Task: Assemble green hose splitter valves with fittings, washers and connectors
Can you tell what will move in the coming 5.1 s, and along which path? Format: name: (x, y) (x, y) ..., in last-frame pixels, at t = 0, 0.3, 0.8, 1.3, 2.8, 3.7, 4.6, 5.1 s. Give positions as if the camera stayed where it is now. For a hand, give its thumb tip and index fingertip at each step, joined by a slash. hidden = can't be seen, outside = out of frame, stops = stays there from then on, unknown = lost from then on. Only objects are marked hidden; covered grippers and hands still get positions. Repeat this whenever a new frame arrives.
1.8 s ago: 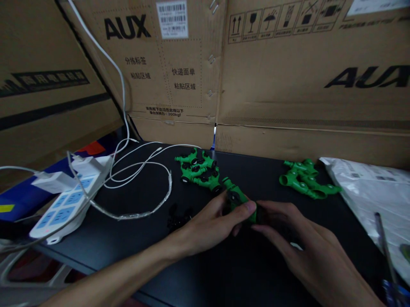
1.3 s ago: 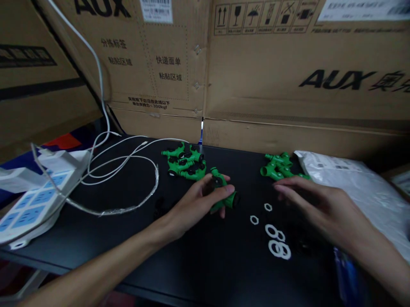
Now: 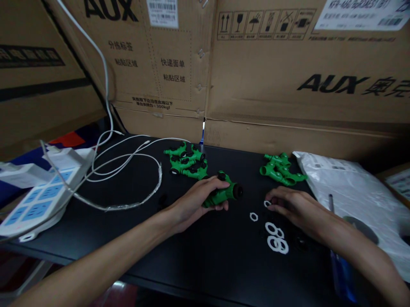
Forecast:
small white washer: (267, 203) (259, 196) (240, 196) (241, 197) (237, 197) (235, 196) stops
right hand: (268, 203)/(266, 204) (259, 196)/(259, 198) (240, 197)/(242, 198) (238, 198)/(236, 195) (236, 199)/(240, 202) (234, 197)/(239, 200) (236, 199)/(244, 203) (232, 204)/(236, 193)

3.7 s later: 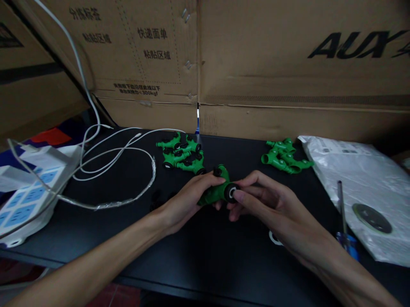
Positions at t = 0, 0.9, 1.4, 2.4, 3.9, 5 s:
green hose splitter with black fittings: (218, 189) (221, 189) (217, 188) (226, 177) (227, 177) hidden
left hand: (226, 178)/(226, 190) (229, 181)/(229, 190) (225, 174)/(226, 190) (230, 178)/(229, 161) unknown
right hand: (231, 194)/(238, 196) (233, 196)/(243, 200) (229, 202)/(233, 189) (237, 189)/(234, 183) (238, 192)/(237, 189) (288, 164)/(281, 164)

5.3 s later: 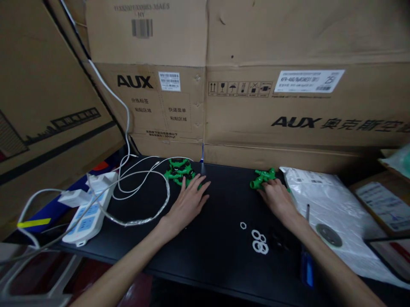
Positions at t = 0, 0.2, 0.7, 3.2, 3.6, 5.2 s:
green hose splitter body: (258, 182) (245, 190) (213, 239) stops
blue-handled screwdriver: (307, 254) (307, 254) (307, 254) hidden (298, 234) hidden
left hand: (208, 198)/(213, 188) (223, 261)/(231, 252) (184, 218)/(184, 209) (204, 228)/(205, 220) (204, 229)/(217, 228) (186, 226)/(187, 228)
right hand: (256, 188)/(259, 186) (247, 200)/(247, 197) (247, 252)/(238, 239) unknown

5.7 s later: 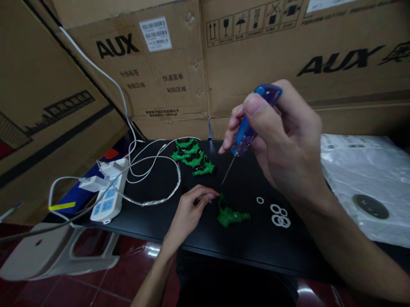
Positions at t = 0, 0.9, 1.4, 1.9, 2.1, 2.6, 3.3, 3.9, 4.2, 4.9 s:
green hose splitter body: (228, 216) (230, 217) (231, 217) (232, 219) (232, 219) (232, 219) (233, 220) stops
blue-handled screwdriver: (242, 140) (265, 144) (249, 158) (254, 160) (256, 159) (258, 161) (262, 155) (253, 171) (253, 169) (252, 165)
small black valve handle: (197, 201) (207, 207) (213, 210) (209, 208) (209, 208) (209, 207) (213, 209) (213, 211) (212, 211) (214, 215)
left hand: (211, 194)/(217, 196) (223, 205)/(228, 203) (225, 207)/(230, 204) (227, 208)/(229, 204) (227, 207)/(229, 204) (226, 208)/(228, 206) stops

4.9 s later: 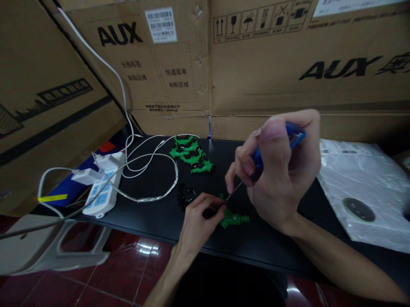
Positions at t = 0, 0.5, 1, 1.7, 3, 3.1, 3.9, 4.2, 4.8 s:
blue-handled screwdriver: (258, 159) (254, 157) (249, 152) (244, 155) (246, 184) (244, 194) (240, 175) (237, 173) (233, 184)
small black valve handle: (211, 212) (214, 210) (217, 207) (225, 206) (229, 202) stops
left hand: (222, 207)/(225, 205) (226, 208)/(229, 201) (229, 213)/(229, 203) (223, 207)/(229, 206) (226, 207)/(230, 208) (225, 206)/(230, 204) (228, 210)/(229, 208) stops
right hand: (269, 126)/(270, 136) (279, 122)/(261, 135) (267, 123)/(253, 127) (257, 116)/(243, 126) (247, 146)/(256, 149) (246, 152)/(269, 161) (227, 153)/(248, 138) (232, 144)/(230, 131) unknown

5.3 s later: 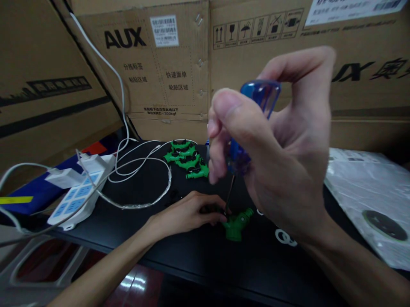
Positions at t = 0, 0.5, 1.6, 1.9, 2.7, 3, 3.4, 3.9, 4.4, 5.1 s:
blue-handled screwdriver: (239, 153) (244, 146) (229, 152) (230, 147) (238, 145) (243, 143) (242, 143) (243, 140) (252, 136) (248, 151)

